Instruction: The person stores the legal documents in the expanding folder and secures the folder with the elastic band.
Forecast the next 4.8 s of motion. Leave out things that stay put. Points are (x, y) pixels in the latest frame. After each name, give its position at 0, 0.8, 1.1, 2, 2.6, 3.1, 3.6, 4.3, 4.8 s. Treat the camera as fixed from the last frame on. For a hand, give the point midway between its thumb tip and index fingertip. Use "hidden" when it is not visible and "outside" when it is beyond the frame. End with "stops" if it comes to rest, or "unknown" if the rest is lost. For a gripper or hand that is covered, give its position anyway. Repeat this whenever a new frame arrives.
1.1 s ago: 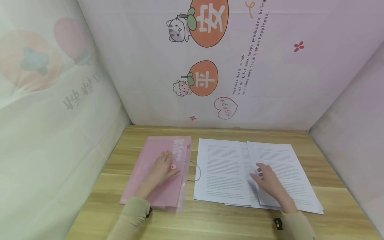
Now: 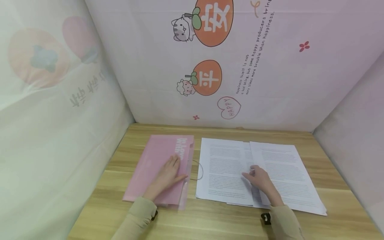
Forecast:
stack of printed documents: (224, 169) (224, 169) (224, 169) (223, 170) (224, 169) (224, 169) (226, 168) (231, 164) (229, 160)
left hand: (187, 166) (189, 169) (189, 170) (187, 168) (187, 164) (182, 159) (179, 157) (178, 153) (177, 152)
right hand: (251, 171) (247, 173) (246, 173) (248, 174) (247, 174) (252, 167) (254, 167) (261, 165) (258, 162)

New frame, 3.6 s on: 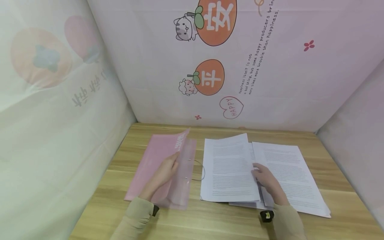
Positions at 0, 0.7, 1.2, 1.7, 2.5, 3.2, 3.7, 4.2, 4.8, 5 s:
stack of printed documents: (228, 168) (234, 164) (231, 161) (225, 159) (219, 159) (213, 158) (208, 160) (204, 161) (200, 162) (200, 162)
right hand: (257, 168) (263, 166) (261, 163) (254, 162) (247, 161) (240, 160) (236, 162) (231, 162) (226, 163) (225, 163)

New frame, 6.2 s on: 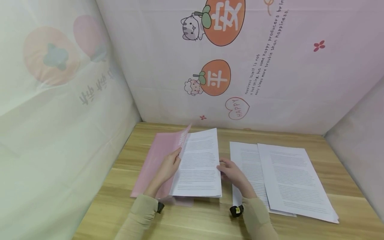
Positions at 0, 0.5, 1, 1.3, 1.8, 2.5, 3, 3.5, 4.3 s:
right hand: (220, 164) (217, 164) (218, 160) (217, 160) (216, 160) (214, 160) (215, 159) (214, 158) (213, 164)

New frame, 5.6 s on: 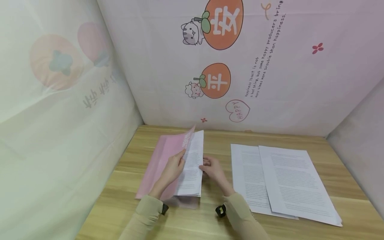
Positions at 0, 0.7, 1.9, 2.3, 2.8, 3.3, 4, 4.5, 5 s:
right hand: (204, 162) (202, 162) (192, 160) (196, 162) (209, 161) (230, 160) (256, 163) (272, 166) (292, 171)

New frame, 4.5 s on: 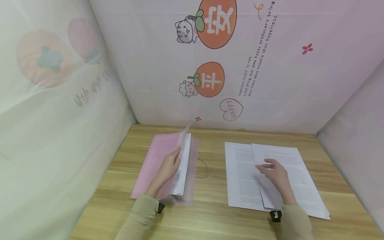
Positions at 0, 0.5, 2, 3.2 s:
right hand: (265, 163) (283, 168) (314, 183) (311, 191)

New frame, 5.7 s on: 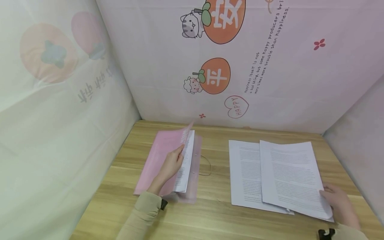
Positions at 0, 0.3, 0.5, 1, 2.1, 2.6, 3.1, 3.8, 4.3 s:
stack of printed documents: (292, 177) (291, 176) (291, 175) (289, 173) (282, 172) (276, 169) (269, 166) (259, 164) (251, 162)
right hand: (325, 189) (319, 186) (323, 187) (324, 187) (313, 187) (304, 183) (299, 180) (288, 176) (281, 173)

